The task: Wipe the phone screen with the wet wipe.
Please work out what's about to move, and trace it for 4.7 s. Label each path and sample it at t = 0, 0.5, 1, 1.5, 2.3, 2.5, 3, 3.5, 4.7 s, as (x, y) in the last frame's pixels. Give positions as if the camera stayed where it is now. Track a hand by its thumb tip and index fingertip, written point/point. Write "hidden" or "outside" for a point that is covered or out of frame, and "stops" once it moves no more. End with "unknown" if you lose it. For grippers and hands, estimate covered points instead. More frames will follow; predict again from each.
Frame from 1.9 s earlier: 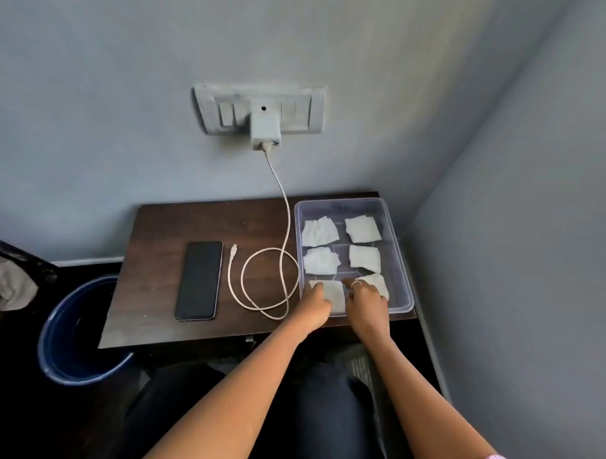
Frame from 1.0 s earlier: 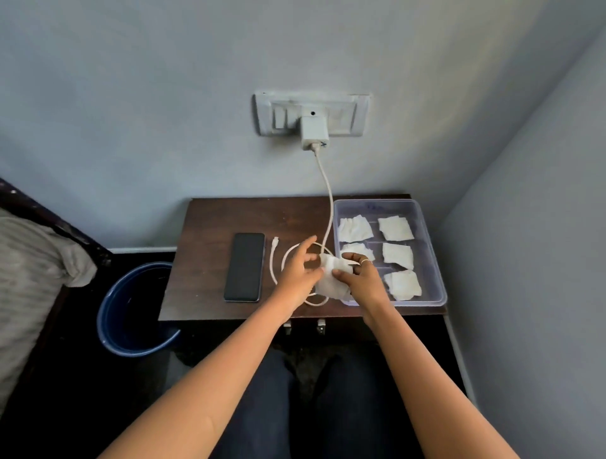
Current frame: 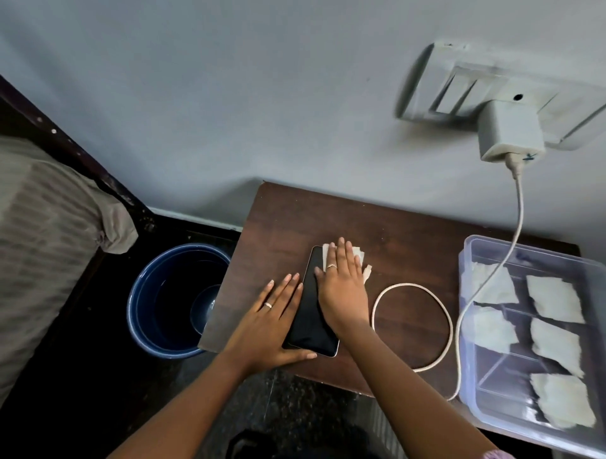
white folded wet wipe: (343, 257) (361, 275) (324, 305) (323, 300) (306, 320) (329, 328) (343, 251) (322, 325) (308, 318)
left hand: (320, 347)/(298, 284) (325, 340)/(302, 279) (320, 335)/(304, 274) (325, 333)/(304, 271) (322, 332)/(304, 271) (321, 332)/(307, 272) (324, 332)/(306, 274) (319, 330)/(304, 277) (315, 328)/(305, 273)
right hand: (320, 263)/(334, 238) (329, 295)/(350, 257) (310, 340)/(301, 307) (331, 297)/(311, 282) (314, 335)/(300, 320) (338, 336)/(324, 325) (356, 258)/(344, 249) (330, 340)/(321, 333) (318, 343)/(294, 323)

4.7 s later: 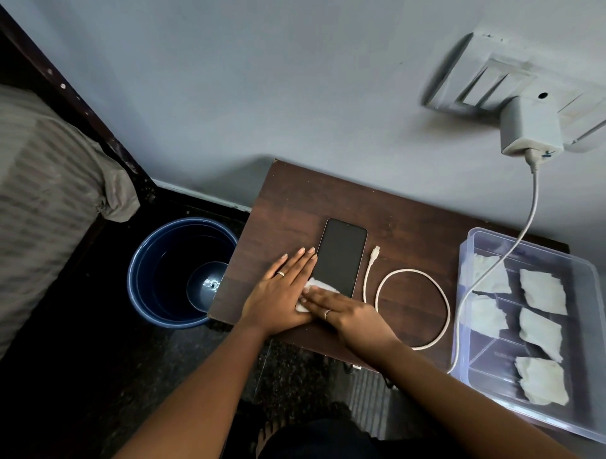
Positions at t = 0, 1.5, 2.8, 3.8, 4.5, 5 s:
white folded wet wipe: (315, 294) (328, 285) (335, 257) (361, 233) (332, 270) (349, 269)
right hand: (323, 319)/(302, 298) (332, 308)/(311, 288) (342, 277)/(318, 249) (373, 247)/(358, 226) (333, 294)/(311, 273) (361, 287)/(340, 267)

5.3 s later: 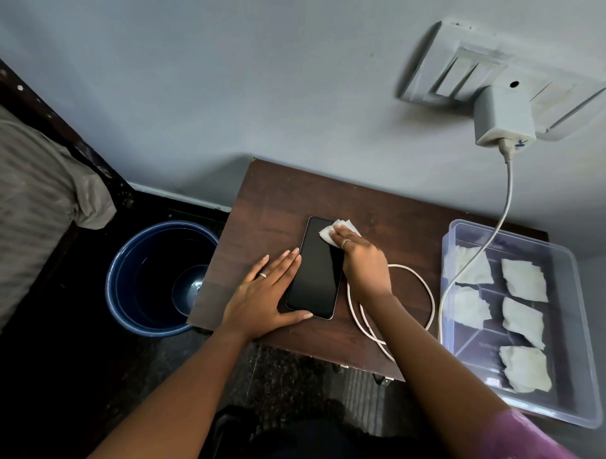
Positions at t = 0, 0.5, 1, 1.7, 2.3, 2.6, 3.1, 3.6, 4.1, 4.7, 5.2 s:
white folded wet wipe: (339, 233) (328, 245) (312, 241) (313, 271) (320, 300) (298, 294) (336, 272) (343, 270) (340, 255) (350, 241) (320, 239)
right hand: (343, 249)/(328, 227) (340, 264)/(318, 241) (323, 263)/(299, 238) (313, 292)/(295, 269) (328, 318)/(305, 305) (313, 310)/(286, 297) (354, 294)/(326, 266) (351, 289)/(331, 264) (346, 270)/(329, 250) (356, 253)/(342, 232) (327, 259)/(306, 231)

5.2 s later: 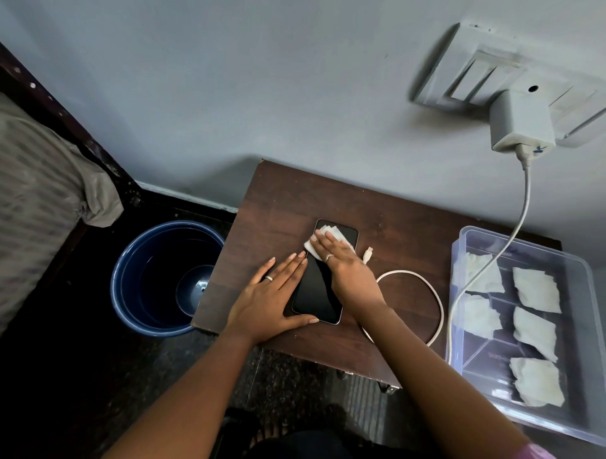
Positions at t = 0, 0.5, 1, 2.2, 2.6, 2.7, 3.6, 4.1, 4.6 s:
white folded wet wipe: (327, 242) (312, 303) (341, 281) (355, 259) (326, 244) (353, 241) (310, 300) (322, 278) (343, 257)
left hand: (319, 311)/(303, 258) (303, 309)/(302, 258) (318, 312)/(304, 254) (319, 312)/(304, 257) (319, 310)/(302, 258) (319, 310)/(302, 257) (310, 309)/(303, 258) (317, 312)/(304, 254) (318, 311)/(304, 255)
right hand: (334, 263)/(313, 234) (315, 322)/(291, 304) (345, 296)/(330, 286) (359, 267)/(344, 249) (339, 255)/(322, 236) (362, 253)/(349, 235) (311, 318)/(291, 301) (334, 286)/(322, 278) (350, 263)/(337, 257)

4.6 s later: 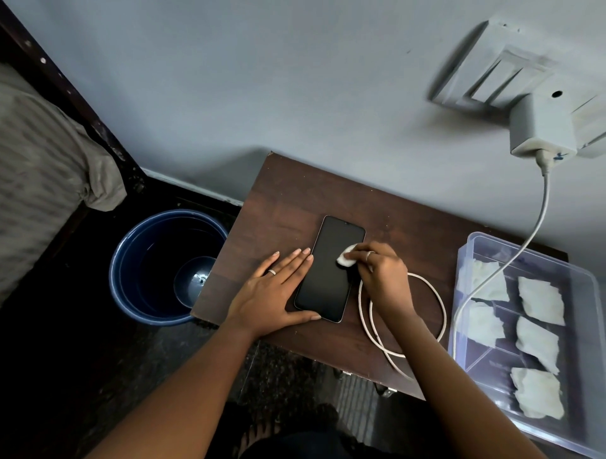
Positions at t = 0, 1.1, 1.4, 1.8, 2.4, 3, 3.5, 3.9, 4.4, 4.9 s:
white folded wet wipe: (348, 256) (320, 247) (311, 278) (330, 309) (350, 227) (319, 274) (337, 298) (318, 270) (326, 249) (332, 238)
right hand: (355, 262)/(343, 255) (328, 265)/(312, 244) (316, 306)/(299, 285) (343, 322)/(326, 310) (361, 241)/(344, 224) (323, 302)/(302, 276) (348, 316)/(329, 305) (323, 293)/(310, 275) (333, 267)/(319, 246) (333, 256)/(322, 231)

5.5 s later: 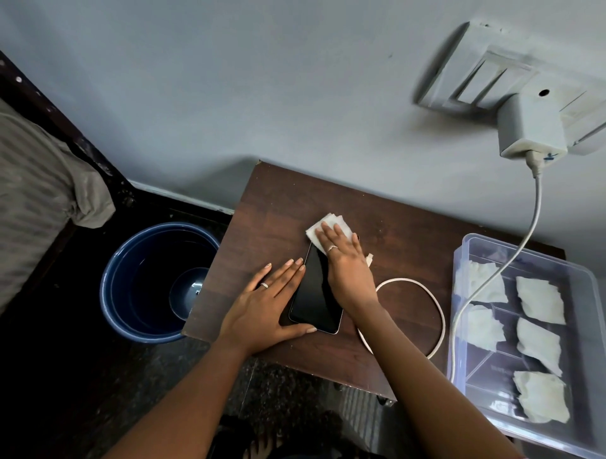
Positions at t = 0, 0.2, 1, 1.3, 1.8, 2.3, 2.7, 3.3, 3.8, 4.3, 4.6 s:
white folded wet wipe: (328, 232) (316, 254) (308, 295) (351, 293) (336, 263) (329, 249) (329, 226) (304, 302) (345, 236) (288, 315) (154, 275)
left hand: (316, 319)/(300, 264) (317, 320)/(297, 267) (315, 320)/(299, 266) (317, 321)/(300, 262) (317, 319)/(300, 263) (317, 319)/(299, 265) (316, 319)/(300, 265) (309, 316)/(300, 263) (315, 321)/(304, 262) (281, 315)/(271, 278) (156, 280)/(148, 271)
right hand: (336, 252)/(320, 224) (329, 274)/(306, 247) (314, 315)/(293, 296) (361, 304)/(338, 290) (345, 280)/(328, 264) (341, 264)/(326, 245) (325, 243)/(318, 218) (304, 339)/(293, 306) (344, 258)/(334, 231) (291, 309)/(276, 301) (167, 270)/(157, 264)

